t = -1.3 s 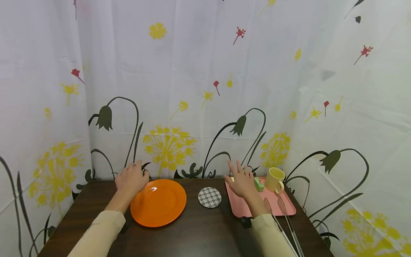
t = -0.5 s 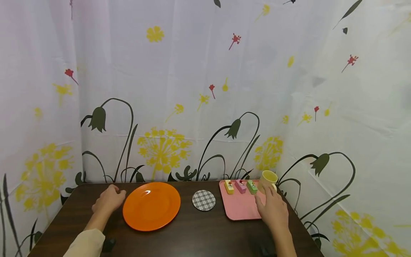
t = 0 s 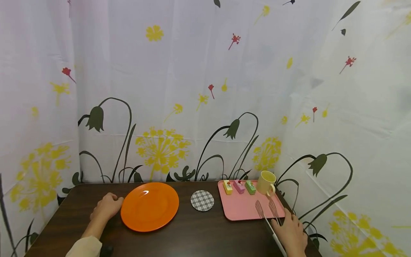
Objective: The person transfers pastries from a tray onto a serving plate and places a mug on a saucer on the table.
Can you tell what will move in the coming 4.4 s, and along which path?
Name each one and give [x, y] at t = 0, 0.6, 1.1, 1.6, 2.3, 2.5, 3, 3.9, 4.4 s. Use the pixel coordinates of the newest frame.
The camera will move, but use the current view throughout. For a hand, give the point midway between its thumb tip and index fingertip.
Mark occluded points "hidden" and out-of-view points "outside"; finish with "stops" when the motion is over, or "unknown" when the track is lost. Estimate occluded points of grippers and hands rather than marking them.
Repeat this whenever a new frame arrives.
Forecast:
metal tongs: [275, 226] [275, 226] [275, 226] [275, 227] [275, 222] [275, 216] [266, 209] [247, 205] [243, 203]
right hand: [270, 214] [272, 228] [271, 233] [270, 234] [273, 232] [272, 228] [262, 218] [242, 212] [240, 211]

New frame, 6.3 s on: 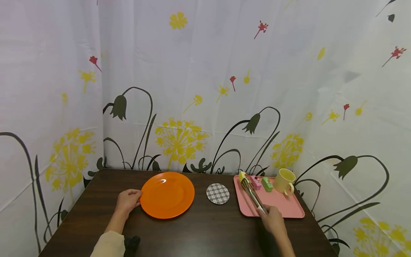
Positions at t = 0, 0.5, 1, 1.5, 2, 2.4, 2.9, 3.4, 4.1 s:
metal tongs: [256, 199] [249, 195] [232, 193] [211, 196] [191, 200] [181, 203] [174, 204] stops
yellow cake slice: [243, 178] [236, 171] [218, 168] [195, 174] [174, 179] [163, 183] [156, 187] stops
right hand: [249, 206] [242, 203] [226, 200] [208, 203] [190, 207] [179, 208] [173, 210] stops

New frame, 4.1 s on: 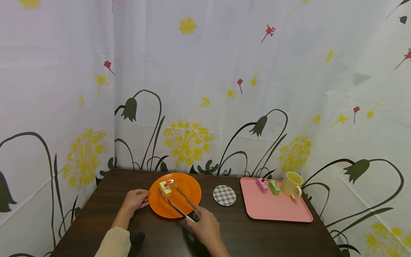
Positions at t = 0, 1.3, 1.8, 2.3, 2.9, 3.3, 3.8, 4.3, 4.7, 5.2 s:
metal tongs: [182, 205] [239, 200] [267, 200] [275, 202] [272, 203] [271, 202] [271, 202] [271, 201] [269, 201] [259, 199]
pink cake slice: [262, 186] [262, 186] [262, 186] [262, 186] [262, 186] [262, 186] [263, 184] [262, 183] [261, 180] [251, 176]
right hand: [181, 212] [233, 204] [260, 208] [270, 210] [268, 208] [267, 208] [265, 209] [265, 208] [262, 207] [251, 205]

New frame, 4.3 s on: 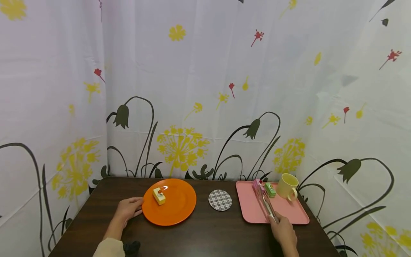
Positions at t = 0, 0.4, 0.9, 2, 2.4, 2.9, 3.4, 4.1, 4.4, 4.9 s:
metal tongs: [267, 204] [265, 203] [255, 202] [221, 197] [201, 201] [191, 203] [186, 207] [186, 208] [192, 205] [217, 204]
pink cake slice: [258, 186] [256, 183] [246, 179] [209, 174] [187, 179] [175, 185] [169, 192] stops
right hand: [261, 211] [258, 210] [247, 209] [214, 203] [196, 205] [188, 207] [183, 211] [184, 212] [189, 210] [211, 207]

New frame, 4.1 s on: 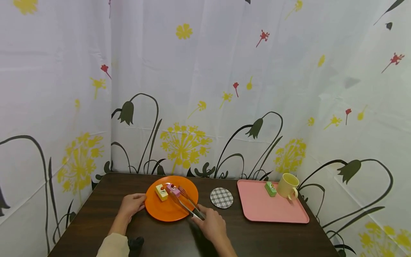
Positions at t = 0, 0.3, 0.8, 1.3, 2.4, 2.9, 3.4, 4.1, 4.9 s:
metal tongs: [189, 205] [195, 202] [219, 201] [238, 209] [270, 205] [282, 203] [281, 201] [278, 202] [277, 203]
right hand: [186, 209] [191, 206] [213, 204] [232, 211] [264, 208] [273, 205] [273, 203] [271, 206] [271, 206]

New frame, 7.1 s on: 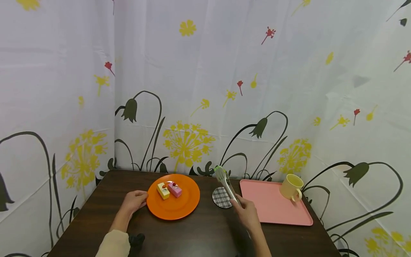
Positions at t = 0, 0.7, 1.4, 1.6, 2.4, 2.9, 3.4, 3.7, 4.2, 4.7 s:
metal tongs: [230, 190] [209, 195] [202, 199] [200, 199] [201, 197] [208, 197] [233, 197] [252, 202] [276, 217] [294, 224]
green cake slice: [220, 172] [197, 178] [189, 184] [187, 186] stops
right hand: [224, 195] [205, 198] [196, 201] [195, 201] [196, 200] [201, 199] [228, 201] [247, 207] [270, 221] [287, 229]

